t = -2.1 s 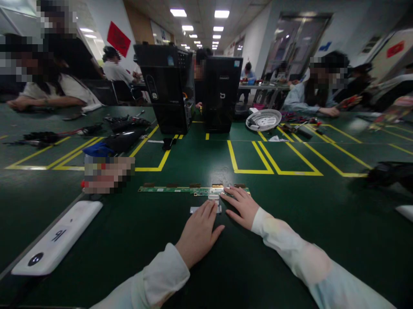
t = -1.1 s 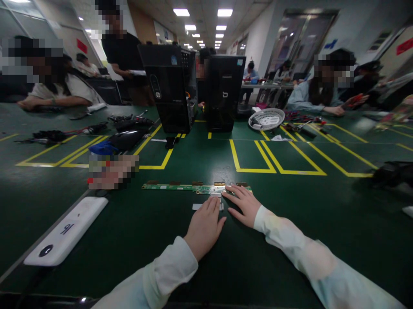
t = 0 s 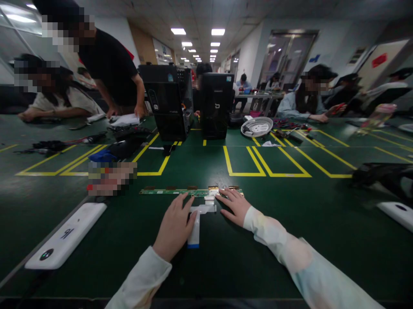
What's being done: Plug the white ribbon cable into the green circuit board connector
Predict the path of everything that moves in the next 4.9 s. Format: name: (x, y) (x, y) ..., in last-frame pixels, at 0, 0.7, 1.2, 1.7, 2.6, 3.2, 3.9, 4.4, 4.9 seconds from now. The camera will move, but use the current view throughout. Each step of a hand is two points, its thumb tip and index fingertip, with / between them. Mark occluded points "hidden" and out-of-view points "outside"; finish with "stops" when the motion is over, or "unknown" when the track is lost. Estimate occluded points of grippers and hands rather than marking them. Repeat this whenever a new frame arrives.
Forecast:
white ribbon cable: (197, 215) (197, 215) (196, 217) (225, 230) (284, 219) (320, 213) (315, 199) (277, 201) (191, 232)
long green circuit board: (192, 192) (192, 192) (191, 192) (218, 201) (289, 210) (349, 218) (339, 199) (337, 204) (337, 204)
left hand: (196, 211)/(194, 197) (140, 229)/(136, 216) (143, 226)/(139, 214) stops
right hand: (222, 211)/(216, 196) (222, 209)/(214, 199) (212, 220)/(206, 203) (243, 237)/(235, 217) unknown

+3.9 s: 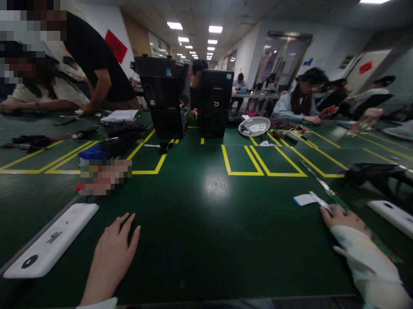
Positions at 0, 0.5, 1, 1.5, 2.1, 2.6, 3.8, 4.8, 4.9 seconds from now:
white ribbon cable: (311, 198) (275, 200) (189, 233) (169, 240) stops
long green circuit board: (336, 198) (338, 204) (338, 204) (338, 204) (338, 204) (332, 192) (327, 209) (297, 199) (294, 198)
right hand: (321, 203)/(330, 208) (291, 207)/(287, 198) (211, 234)/(202, 219) (193, 241)/(183, 224) (221, 206)/(220, 187) (317, 189)/(330, 190) (331, 239)/(358, 229) unknown

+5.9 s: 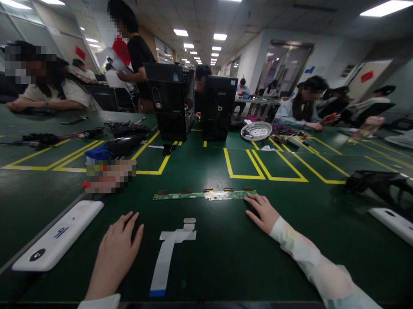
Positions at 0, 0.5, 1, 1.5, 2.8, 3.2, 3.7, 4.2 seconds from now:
white ribbon cable: (169, 241) (169, 241) (169, 241) (185, 236) (200, 216) stops
left hand: (142, 227)/(136, 214) (142, 227)/(136, 214) (143, 227)/(139, 214) (184, 245)/(192, 227) (226, 231)/(224, 212) stops
right hand: (248, 210)/(244, 198) (232, 209)/(229, 199) (226, 212)/(221, 200) stops

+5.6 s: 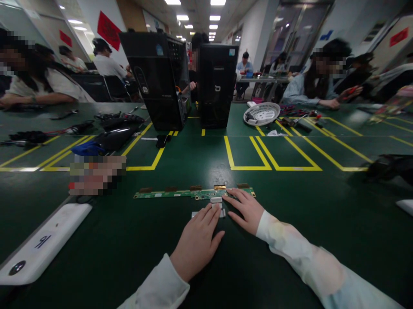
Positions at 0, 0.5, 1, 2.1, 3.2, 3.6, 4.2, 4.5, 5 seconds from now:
white ribbon cable: (197, 214) (196, 214) (216, 211) (197, 214) (201, 221) stops
left hand: (223, 232)/(222, 210) (224, 235)/(223, 209) (221, 234)/(224, 209) (230, 235)/(222, 206) (199, 201)/(201, 189) (150, 220)/(150, 206) (135, 226)/(133, 209) (134, 225)/(133, 209) (132, 223)/(133, 209)

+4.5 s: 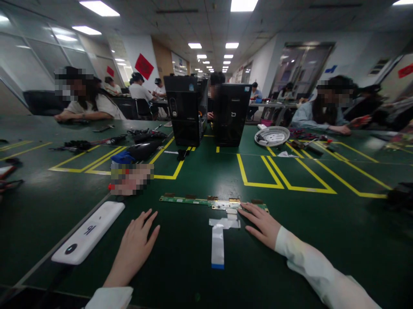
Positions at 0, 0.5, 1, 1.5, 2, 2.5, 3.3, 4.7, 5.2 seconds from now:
white ribbon cable: (217, 230) (217, 230) (233, 238) (336, 271) hidden hidden (339, 216) (197, 244) (197, 244)
long green circuit board: (213, 203) (212, 203) (228, 209) (347, 249) hidden hidden (375, 221) stops

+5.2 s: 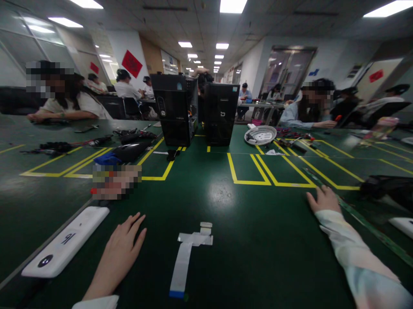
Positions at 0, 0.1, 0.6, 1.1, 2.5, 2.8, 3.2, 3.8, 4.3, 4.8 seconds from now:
long green circuit board: (348, 210) (348, 210) (351, 211) (354, 215) hidden hidden (281, 211) (222, 208) (197, 207) (195, 207)
right hand: (307, 192)/(315, 189) (317, 195)/(328, 193) (318, 196)/(328, 194) (322, 198)/(334, 198) unknown

